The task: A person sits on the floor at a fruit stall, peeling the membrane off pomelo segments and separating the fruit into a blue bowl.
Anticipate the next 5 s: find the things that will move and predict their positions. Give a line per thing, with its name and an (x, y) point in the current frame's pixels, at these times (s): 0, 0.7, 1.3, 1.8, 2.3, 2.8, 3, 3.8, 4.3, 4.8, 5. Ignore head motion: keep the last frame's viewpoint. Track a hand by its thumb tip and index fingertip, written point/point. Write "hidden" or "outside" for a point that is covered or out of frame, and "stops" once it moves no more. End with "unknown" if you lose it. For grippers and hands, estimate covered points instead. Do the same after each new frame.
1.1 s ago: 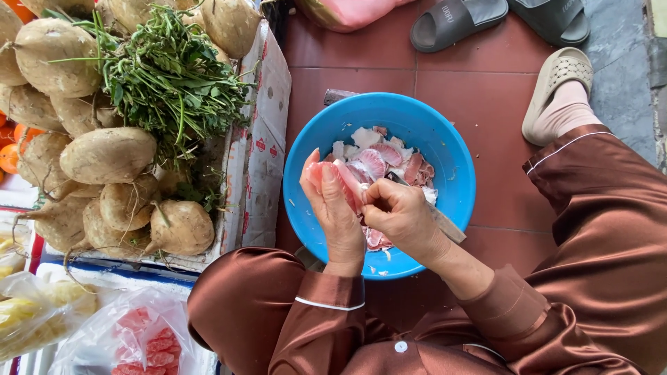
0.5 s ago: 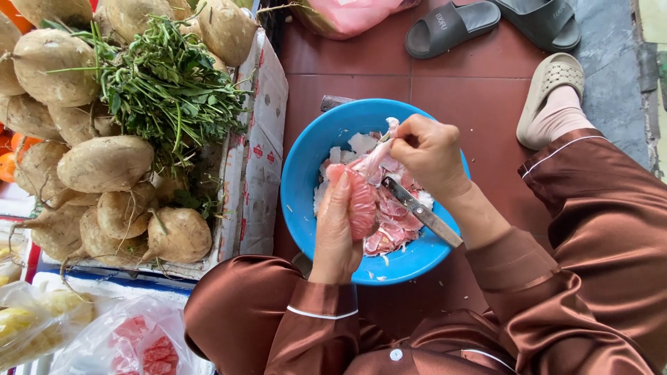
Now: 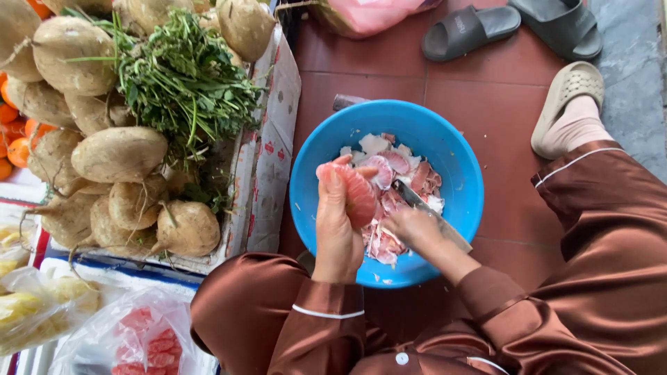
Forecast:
pink pomelo segment: (354, 194) (384, 187) (386, 187) (387, 186) (389, 191) (390, 192) (388, 190) (365, 196) (356, 192) (358, 194) (366, 198)
left hand: (332, 176)/(343, 157) (375, 185)/(362, 167) (379, 191)/(367, 172) (382, 195)/(367, 174) (381, 192)/(377, 171) (393, 193)/(392, 175) (398, 193)/(391, 172) (338, 178)/(353, 161) (341, 177)/(331, 167) (361, 177)/(357, 169) (362, 179)/(369, 171)
right hand: (390, 230)/(396, 230) (410, 182)/(412, 162) (409, 175)/(406, 169) (415, 173)/(408, 170) (418, 177)/(412, 177) (412, 183)/(407, 181) (406, 190)/(402, 185) (411, 187)/(403, 190) (370, 216)/(376, 205) (400, 202)/(402, 197) (416, 172)/(418, 168)

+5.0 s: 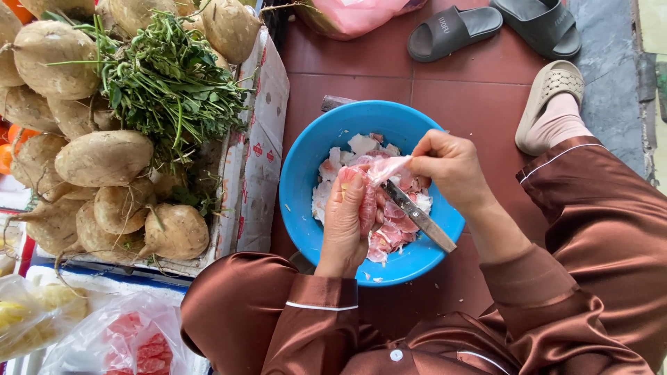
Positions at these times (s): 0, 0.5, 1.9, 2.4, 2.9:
left hand: (356, 174)/(363, 166) (312, 174)/(338, 153) (361, 179)/(361, 165) (359, 180)/(358, 167) (355, 176)/(352, 160)
right hand: (411, 168)/(412, 164) (380, 195)/(384, 189) (385, 184)/(383, 179) (390, 191)/(389, 185) (378, 196)/(379, 180)

